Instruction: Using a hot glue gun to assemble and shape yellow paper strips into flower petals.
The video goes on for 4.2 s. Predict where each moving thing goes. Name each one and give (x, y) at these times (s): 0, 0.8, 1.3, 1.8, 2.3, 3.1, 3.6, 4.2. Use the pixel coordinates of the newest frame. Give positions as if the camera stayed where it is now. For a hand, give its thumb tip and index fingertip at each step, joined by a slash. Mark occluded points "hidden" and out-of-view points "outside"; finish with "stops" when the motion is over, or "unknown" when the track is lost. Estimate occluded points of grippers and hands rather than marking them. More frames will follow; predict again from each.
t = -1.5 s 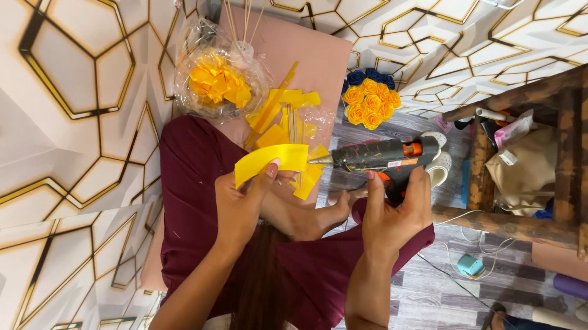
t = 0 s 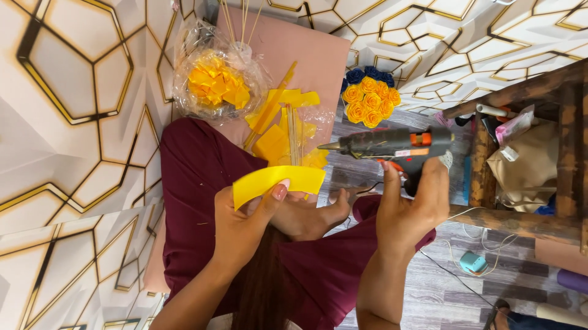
black and orange hot glue gun: (397, 145) (341, 137) (333, 137) (324, 112) (303, 135) (309, 137) stops
yellow ribbon strip: (277, 178) (300, 186) (300, 184) (309, 189) (272, 156) (287, 161) (282, 177) (278, 179)
left hand: (293, 188)/(296, 178) (304, 195)/(312, 201) (297, 198)/(303, 205) (309, 186)/(307, 209) (280, 158)/(289, 164) (294, 166)/(300, 164) (313, 181)/(310, 172) (306, 177)/(305, 179)
right hand: (385, 157)/(421, 154) (347, 147)/(375, 130) (345, 144)/(369, 126) (334, 123)/(355, 103) (302, 146)/(312, 136) (314, 179)/(323, 160) (320, 176)/(326, 173) (321, 180)/(320, 178)

